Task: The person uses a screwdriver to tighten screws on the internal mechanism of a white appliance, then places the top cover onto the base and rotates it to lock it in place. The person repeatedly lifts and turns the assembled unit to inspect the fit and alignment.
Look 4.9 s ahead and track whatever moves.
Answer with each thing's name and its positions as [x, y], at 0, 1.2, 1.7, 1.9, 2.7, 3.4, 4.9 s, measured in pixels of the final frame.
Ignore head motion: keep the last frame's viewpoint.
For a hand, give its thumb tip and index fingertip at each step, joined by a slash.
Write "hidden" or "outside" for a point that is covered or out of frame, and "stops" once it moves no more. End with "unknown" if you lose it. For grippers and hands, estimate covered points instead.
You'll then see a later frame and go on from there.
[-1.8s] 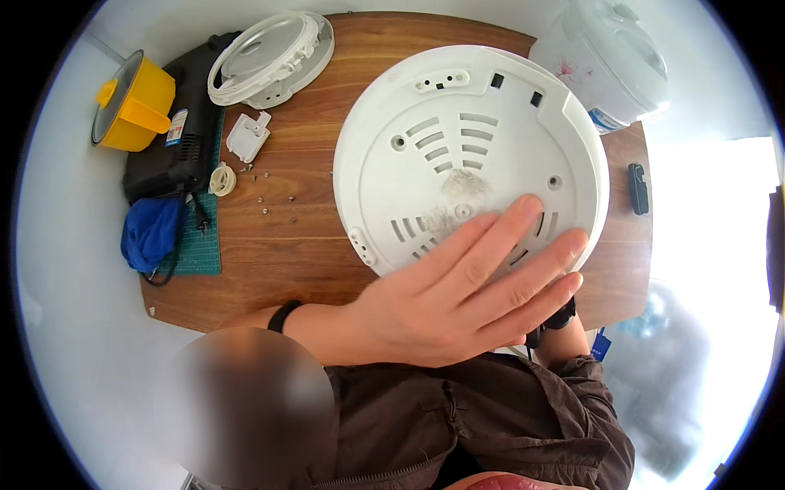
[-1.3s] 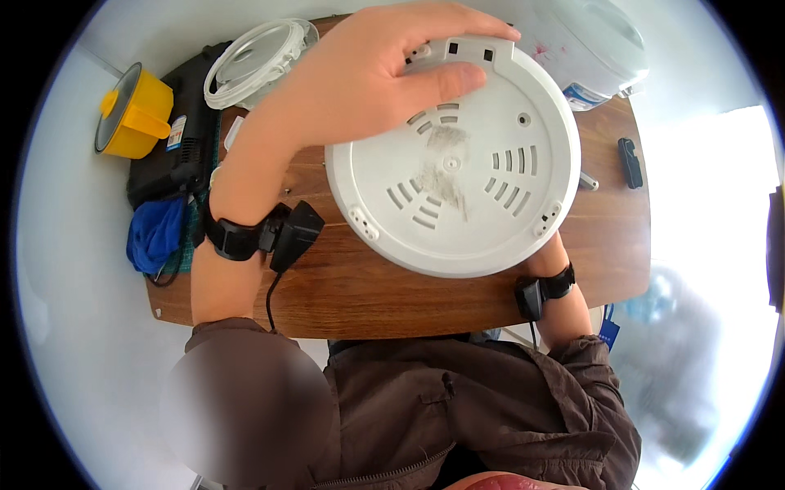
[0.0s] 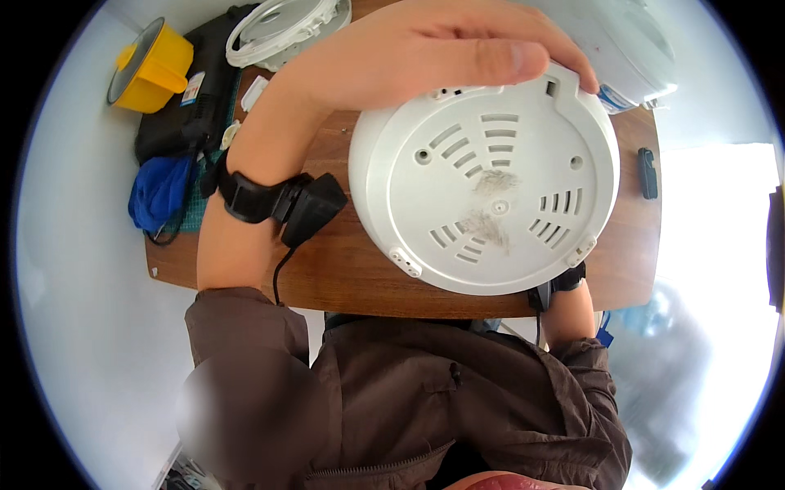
white floral rice cooker with vented base cover: [483, 175] [468, 172] [477, 178] [485, 182] [472, 174] [466, 159] [492, 123]
left hand: [555, 49]/[595, 89] [518, 99]/[546, 61] [471, 97]/[469, 69] [487, 121]/[459, 83] [370, 15]/[399, 28] [336, 18]/[370, 27] [383, 44]/[433, 22]
right hand: [551, 99]/[513, 97] [553, 122]/[510, 119] [578, 138]/[523, 123] [588, 144]/[536, 132] [581, 160]/[535, 140] [576, 180]/[537, 154] [581, 174]/[567, 123]

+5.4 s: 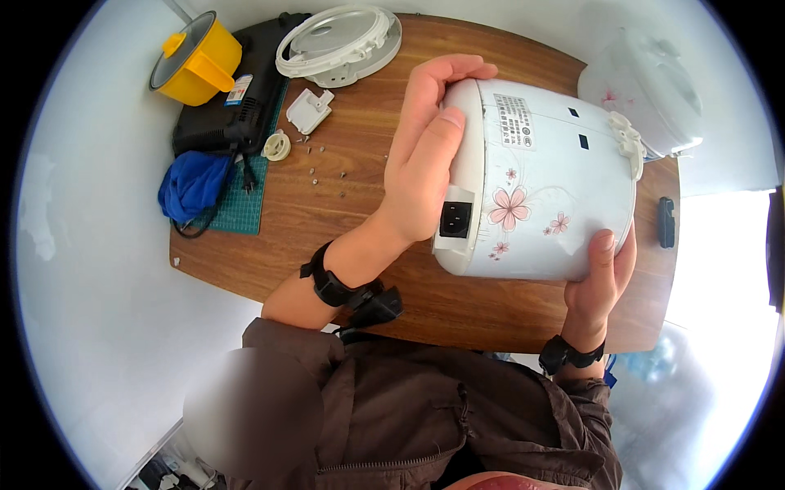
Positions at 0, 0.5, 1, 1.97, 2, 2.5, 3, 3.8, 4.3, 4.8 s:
white floral rice cooker with vented base cover: [537, 181] [541, 179] [548, 181] [502, 157] [503, 160] [510, 173] [466, 174] [470, 182] [478, 182] [482, 184]
left hand: [460, 112]/[482, 62] [448, 107]/[446, 76] [447, 166]/[451, 100] [427, 75]/[452, 42] [429, 77]/[453, 42] [455, 85]/[472, 41] [437, 79]/[458, 50] [410, 60]/[456, 50] [341, 98]/[415, 60] [306, 95]/[391, 48]
right hand: [606, 230]/[601, 187] [589, 257]/[581, 211] [611, 266]/[580, 227] [609, 169]/[570, 145] [609, 171]/[571, 147] [579, 184]/[555, 164] [525, 188]/[522, 174] [562, 281]/[596, 143] [542, 308]/[583, 155] [565, 285]/[588, 153]

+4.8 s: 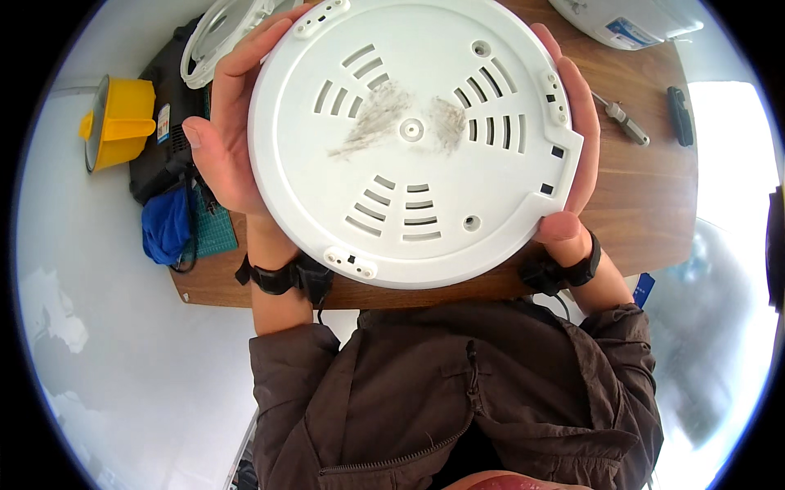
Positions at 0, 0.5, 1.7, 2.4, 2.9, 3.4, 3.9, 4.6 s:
white floral rice cooker with vented base cover: [411, 137] [406, 146] [403, 152] [406, 147] [413, 158] [440, 164] [437, 170] [433, 171]
left hand: [168, 138]/[259, 17] [158, 145]/[258, 33] [161, 155]/[256, 30] [181, 156]/[280, 30] [231, 147]/[301, 42] [174, 174]/[299, 49] [202, 182]/[284, 67] [198, 229]/[270, 96]
right hand: [562, 252]/[565, 48] [569, 255]/[561, 54] [580, 233]/[558, 56] [595, 231]/[544, 56] [601, 275]/[566, 76] [598, 249]/[583, 98] [646, 206]/[571, 57] [645, 145]/[562, 59]

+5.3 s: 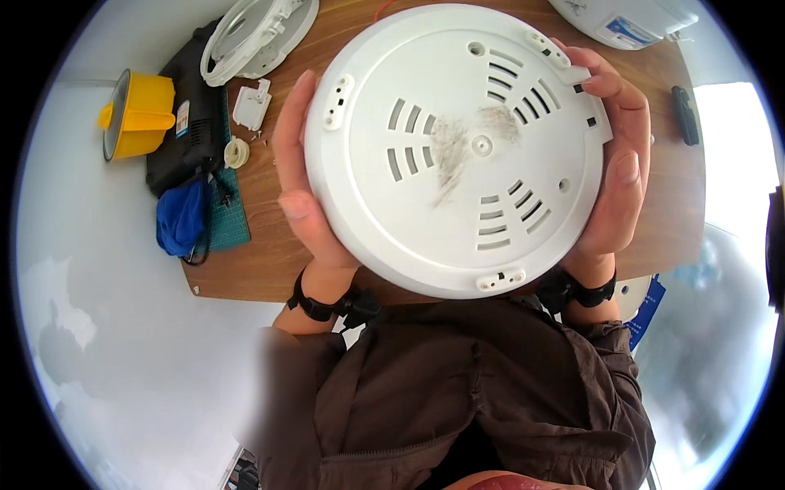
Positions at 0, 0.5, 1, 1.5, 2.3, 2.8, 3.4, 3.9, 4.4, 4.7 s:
white floral rice cooker with vented base cover: [456, 151] [466, 157] [469, 156] [463, 166] [459, 166] [470, 173] [478, 164] [462, 168] [475, 188] [466, 190]
left hand: [262, 211]/[305, 79] [342, 139]/[328, 41] [312, 104]/[325, 41] [309, 118]/[318, 53] [305, 95]/[312, 59] [341, 117]/[347, 71] [341, 104]/[348, 61] [314, 100]/[340, 64] [343, 252]/[298, 70] [308, 217]/[304, 85]
right hand: [643, 160]/[583, 72] [616, 137]/[569, 55] [615, 152]/[562, 39] [598, 159]/[558, 39] [586, 169]/[565, 68] [575, 187]/[560, 96] [603, 196]/[572, 104] [592, 186]/[566, 104] [627, 148]/[561, 54] [655, 218]/[566, 59]

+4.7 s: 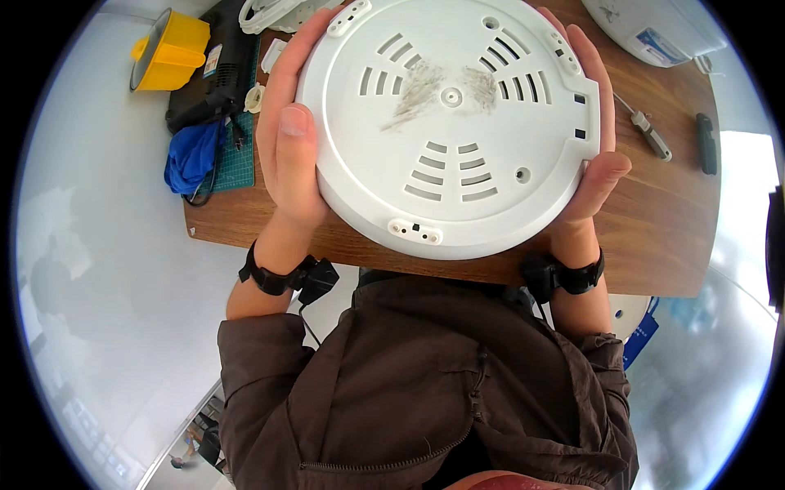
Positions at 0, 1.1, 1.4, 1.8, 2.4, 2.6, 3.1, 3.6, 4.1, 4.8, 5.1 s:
white floral rice cooker with vented base cover: [444, 119] [444, 101] [443, 101] [441, 103] [444, 101] [447, 101] [460, 94] [465, 101] [468, 101] [393, 120] [402, 114]
left hand: [284, 113]/[317, 21] [235, 130]/[295, 32] [240, 135]/[292, 37] [239, 119]/[293, 36] [241, 103]/[309, 16] [255, 136]/[316, 21] [249, 124]/[316, 35] [259, 124]/[322, 34] [309, 107]/[330, 9] [259, 94]/[275, 40] [247, 117]/[273, 53]
right hand: [651, 181]/[571, 31] [649, 180]/[586, 44] [652, 173]/[586, 46] [645, 187]/[580, 49] [645, 182]/[588, 54] [646, 158]/[599, 52] [660, 137]/[616, 56] [643, 157]/[603, 80] [658, 147]/[590, 62] [585, 220]/[557, 42] [585, 81]/[554, 62]

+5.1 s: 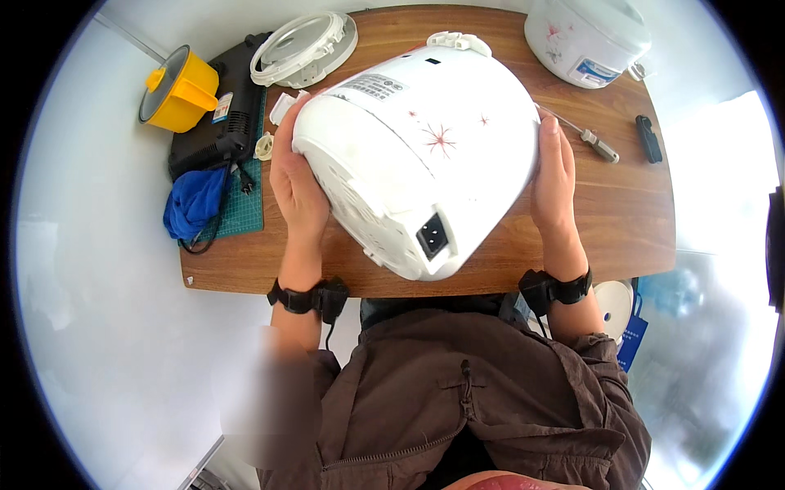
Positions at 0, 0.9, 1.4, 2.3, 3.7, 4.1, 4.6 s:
white floral rice cooker with vented base cover: [417, 154] [432, 136] [438, 133] [463, 154] [492, 153] stops
left hand: [293, 149]/[307, 99] [320, 112]/[370, 62] [328, 94]/[388, 56] [407, 141]/[443, 32] [439, 39]/[459, 30] [434, 33]/[451, 34] [431, 30]/[438, 35]
right hand: [545, 115]/[519, 105] [483, 175]/[502, 138] [505, 174]/[517, 140] [590, 123]/[552, 114] [547, 225]/[550, 206] stops

